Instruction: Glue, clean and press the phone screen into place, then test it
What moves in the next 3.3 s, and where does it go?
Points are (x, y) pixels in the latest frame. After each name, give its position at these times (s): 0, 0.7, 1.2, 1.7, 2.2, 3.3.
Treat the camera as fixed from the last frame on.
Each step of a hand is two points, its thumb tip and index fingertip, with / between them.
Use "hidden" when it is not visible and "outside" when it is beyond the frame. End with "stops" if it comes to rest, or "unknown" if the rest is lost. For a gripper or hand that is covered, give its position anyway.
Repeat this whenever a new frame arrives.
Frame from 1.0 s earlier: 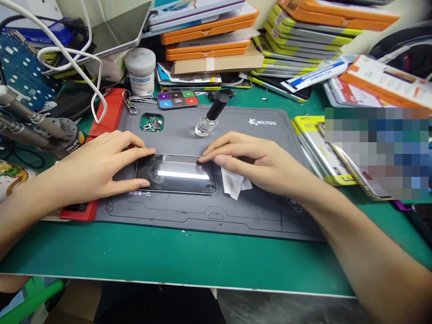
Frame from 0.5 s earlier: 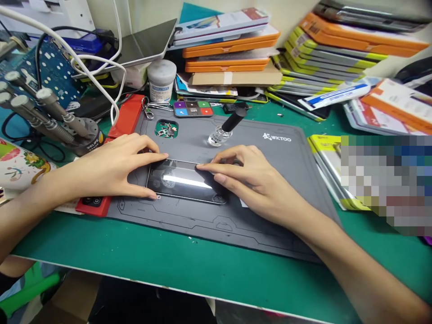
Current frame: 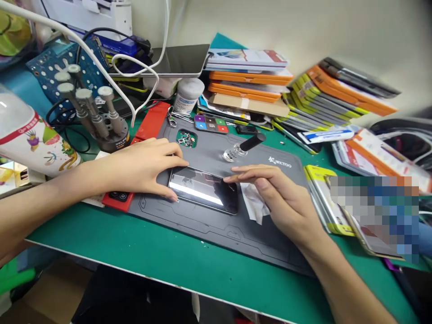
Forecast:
small clear bottle with black cap: (241, 148) (241, 148) (241, 148) (241, 148) (236, 152) (284, 144)
right hand: (253, 179)/(233, 181) (206, 183)/(191, 172) (249, 187)/(229, 180) (266, 173)/(254, 174) (228, 160)/(237, 157) (276, 152)/(281, 146)

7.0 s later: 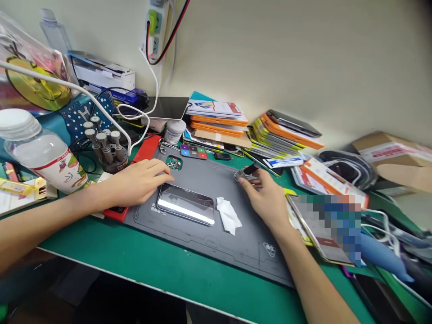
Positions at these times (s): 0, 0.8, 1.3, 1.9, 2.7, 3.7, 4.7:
black smartphone with glass screen: (186, 203) (183, 208) (183, 207) (183, 207) (177, 214) (181, 210) (182, 203)
small clear bottle with black cap: (245, 173) (253, 171) (251, 163) (245, 165) stops
white cleaning wipe: (229, 215) (229, 215) (229, 215) (223, 212) (213, 215) (206, 209) (194, 207)
left hand: (154, 185)/(171, 184) (157, 187)/(167, 191) (158, 190)/(169, 194) (160, 189)/(168, 193) (154, 194)/(148, 200) (151, 194)/(147, 199) (150, 190)/(145, 194)
right hand: (238, 178)/(245, 174) (246, 172)/(254, 169) (251, 163)/(263, 154) (230, 224)/(223, 213) (219, 234)/(203, 211) (213, 226)/(198, 211) (187, 227)/(181, 210)

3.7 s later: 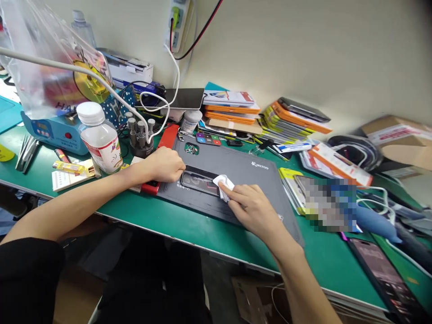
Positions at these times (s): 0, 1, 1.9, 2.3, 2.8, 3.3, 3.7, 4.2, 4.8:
white cleaning wipe: (223, 185) (215, 182) (218, 191) (208, 183) (220, 187) (222, 186) (223, 187) (227, 179) (223, 175)
right hand: (232, 196)/(218, 186) (211, 196)/(204, 183) (226, 196)/(208, 187) (213, 194)/(196, 185) (228, 203)/(211, 189) (232, 202)/(215, 188) (230, 201)/(214, 186) (235, 191)/(218, 183) (228, 184)/(212, 180)

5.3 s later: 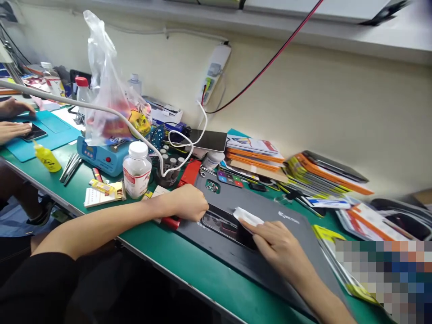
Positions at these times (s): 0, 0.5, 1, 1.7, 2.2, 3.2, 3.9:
black smartphone with glass screen: (227, 226) (228, 231) (233, 232) (227, 225) (208, 223) (223, 223) (233, 224)
white cleaning wipe: (248, 217) (239, 215) (244, 220) (231, 208) (219, 214) (235, 217) (267, 232)
left hand: (200, 211)/(195, 213) (216, 230)/(227, 215) (212, 231)/(216, 224) (202, 201)/(215, 207) (200, 201)/(215, 205) stops
right hand: (254, 231)/(236, 224) (244, 225)/(230, 221) (258, 231)/(244, 227) (244, 224)/(224, 215) (225, 236)/(204, 221) (246, 244)/(226, 227) (275, 258)/(256, 234)

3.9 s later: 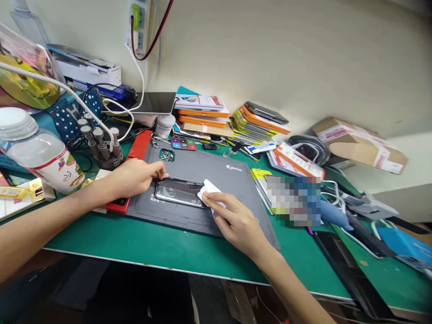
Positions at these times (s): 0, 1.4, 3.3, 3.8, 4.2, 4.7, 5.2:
black smartphone with glass screen: (182, 193) (175, 193) (185, 200) (186, 199) (189, 199) (186, 194) (183, 196)
white cleaning wipe: (209, 191) (181, 176) hidden hidden hidden (206, 178) (206, 179)
left hand: (147, 176)/(161, 178) (148, 180)/(162, 180) (165, 206)/(167, 198) (165, 204)/(165, 194) (165, 204)/(165, 194) (164, 199)/(168, 189) (163, 196)/(170, 187)
right hand: (218, 211)/(200, 197) (192, 192)/(174, 187) unknown

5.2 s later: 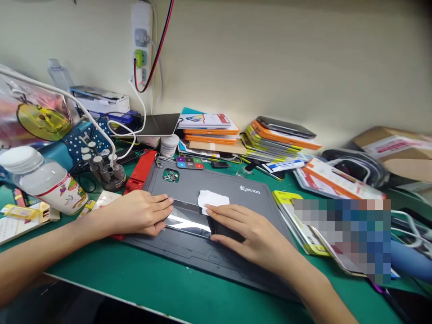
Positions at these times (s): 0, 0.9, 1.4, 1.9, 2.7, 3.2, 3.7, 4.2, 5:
white cleaning wipe: (213, 201) (215, 197) (216, 198) (211, 199) (209, 200) (215, 199) (221, 197) (227, 196) (233, 204)
left hand: (164, 219)/(173, 208) (165, 217)/(185, 200) (164, 217)/(184, 198) (162, 220)/(184, 201) (165, 220)/(183, 204) (167, 227)/(168, 223) (166, 223)/(173, 219) (162, 209)/(175, 206) (162, 223)/(175, 201)

